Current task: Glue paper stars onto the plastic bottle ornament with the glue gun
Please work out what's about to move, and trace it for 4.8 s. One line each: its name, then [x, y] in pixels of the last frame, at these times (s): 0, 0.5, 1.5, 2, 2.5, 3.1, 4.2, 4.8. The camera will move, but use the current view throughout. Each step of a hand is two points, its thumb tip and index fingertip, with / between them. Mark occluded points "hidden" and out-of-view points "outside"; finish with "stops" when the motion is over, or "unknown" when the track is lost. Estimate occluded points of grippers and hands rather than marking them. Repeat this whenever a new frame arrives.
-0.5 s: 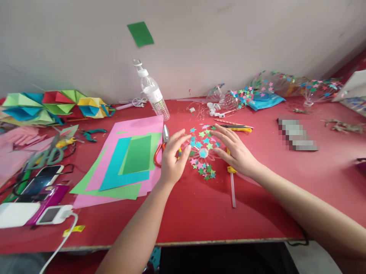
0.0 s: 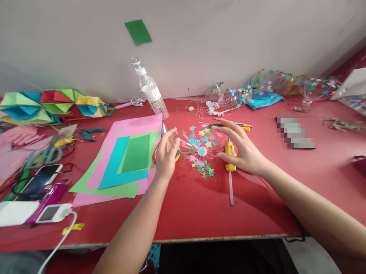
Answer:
yellow glue gun: [231, 158] [231, 158] [243, 158] [278, 164] [267, 191] [264, 192] [263, 182] [254, 181]
left hand: [179, 139]/[177, 131] [187, 163]/[189, 172] [207, 172]/[207, 174] [230, 178]/[233, 182] [230, 181]/[228, 186] [236, 178]/[232, 184] [210, 164]/[209, 169] [208, 163]/[208, 166]
right hand: [218, 152]/[216, 130] [232, 167]/[236, 170] [246, 163]/[242, 158] [250, 161]/[251, 161] [240, 185]/[240, 183] [242, 187]/[242, 184] [245, 187]/[247, 187] [239, 186]/[248, 189]

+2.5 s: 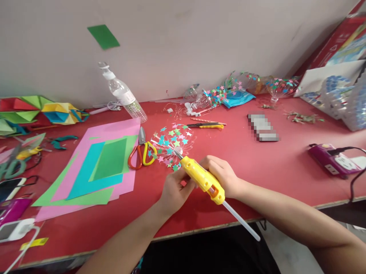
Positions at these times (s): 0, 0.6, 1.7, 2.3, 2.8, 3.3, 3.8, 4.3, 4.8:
yellow glue gun: [204, 180] [200, 181] [209, 173] [207, 173] [208, 172] [209, 173] [210, 170] [212, 150] [209, 147]
green paper star: hidden hidden [173, 159] [174, 158] [173, 158] [173, 157] [184, 163] [194, 168] [193, 167]
left hand: [197, 177]/[195, 182] [196, 172]/[198, 179] [173, 162]/[173, 167] [172, 161]/[173, 165] [172, 160]/[173, 164] [172, 160]/[173, 165] [174, 167]/[179, 162] [192, 170]/[193, 174] [192, 168]/[191, 174]
right hand: [200, 179]/[202, 177] [201, 180]/[201, 178] [204, 180]/[207, 180] [200, 180]/[209, 182] [200, 180]/[209, 181] [200, 180]/[209, 181] [202, 175]/[210, 178] [222, 156]/[219, 152] [203, 163]/[200, 163]

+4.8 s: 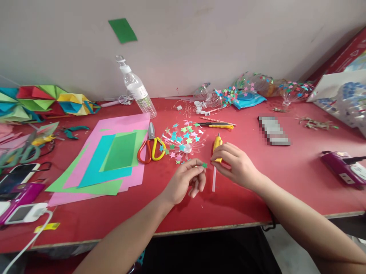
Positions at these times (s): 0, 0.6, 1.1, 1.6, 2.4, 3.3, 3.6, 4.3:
green paper star: [205, 165] [205, 170] [212, 161] [200, 157] [187, 158] [192, 163] [192, 163] [189, 160]
left hand: [204, 166]/[203, 172] [203, 169]/[203, 174] [196, 170]/[197, 173] [184, 169]/[187, 164] [184, 162]/[188, 159] [188, 166]/[192, 161] [188, 166]/[191, 163] [186, 165]/[190, 165]
right hand: [215, 162]/[212, 161] [211, 171]/[210, 172] [217, 162]/[216, 164] [206, 157]/[203, 160] [194, 161]/[190, 163] [198, 166]/[194, 165] [197, 164]/[194, 165] [192, 161]/[192, 160]

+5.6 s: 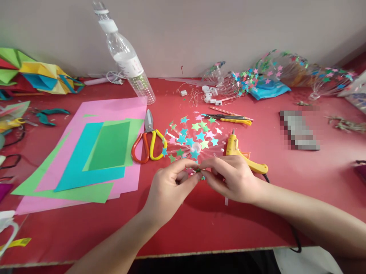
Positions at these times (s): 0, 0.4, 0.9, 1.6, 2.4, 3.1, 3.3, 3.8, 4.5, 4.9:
left hand: [199, 172]/[201, 172] [196, 171]/[198, 172] [198, 172]/[198, 173] [197, 169]/[198, 172] [198, 168]/[196, 172] [195, 170]/[199, 170] [195, 170]/[198, 167] [191, 165]/[192, 153] [185, 167]/[188, 150] [180, 166]/[178, 172]
right hand: [206, 173]/[201, 170] [207, 172]/[202, 170] [206, 172]/[202, 170] [207, 172]/[203, 171] [207, 171]/[203, 170] [204, 170]/[205, 169] [204, 170]/[205, 171] [206, 162]/[204, 157] [213, 162]/[205, 153] [222, 167]/[219, 167]

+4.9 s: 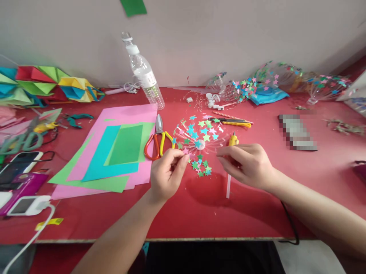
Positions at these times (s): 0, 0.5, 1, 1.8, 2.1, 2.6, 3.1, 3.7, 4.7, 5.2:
yellow glue gun: [234, 142] [234, 142] [234, 142] [234, 142] [234, 142] [235, 153] [238, 144] [238, 194] [234, 191] [234, 192]
blue paper star: hidden hidden hidden [211, 173] [212, 175] [210, 175] [208, 175] [199, 164] stops
left hand: [187, 158]/[185, 164] [203, 172]/[200, 181] [208, 176]/[207, 179] [210, 175]/[211, 182] [211, 177]/[211, 183] [208, 176]/[202, 188] [205, 176]/[205, 187] [194, 168]/[196, 177] stops
right hand: [222, 159]/[219, 160] [211, 172]/[215, 174] [211, 170]/[216, 175] [218, 174]/[216, 174] [217, 175]/[218, 180] [245, 161]/[245, 155] [246, 155]/[244, 145] [226, 202]/[233, 195] [226, 193]/[240, 195] [227, 192]/[240, 195]

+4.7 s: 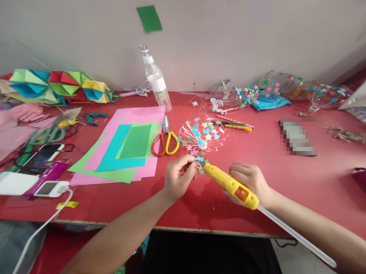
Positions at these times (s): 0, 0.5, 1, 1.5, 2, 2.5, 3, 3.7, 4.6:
yellow glue gun: [230, 185] [230, 185] [249, 171] [235, 157] [233, 151] stops
blue paper star: [199, 160] [199, 159] [205, 164] [212, 170] [214, 175] [216, 178] [213, 169] [211, 158] [210, 158]
left hand: [196, 162]/[196, 171] [195, 162]/[197, 170] [201, 170]/[203, 176] [209, 171]/[209, 179] [211, 175]/[210, 182] [213, 176]/[212, 182] [209, 163]/[210, 152] [208, 165]/[212, 159] [208, 164]/[212, 160]
right hand: [224, 187]/[237, 190] [225, 187]/[237, 190] [237, 173]/[241, 171] [243, 164]/[244, 159] [221, 180]/[220, 179] [223, 177]/[220, 178] [220, 156]/[219, 159] [216, 161]/[216, 162] [215, 160]/[214, 161]

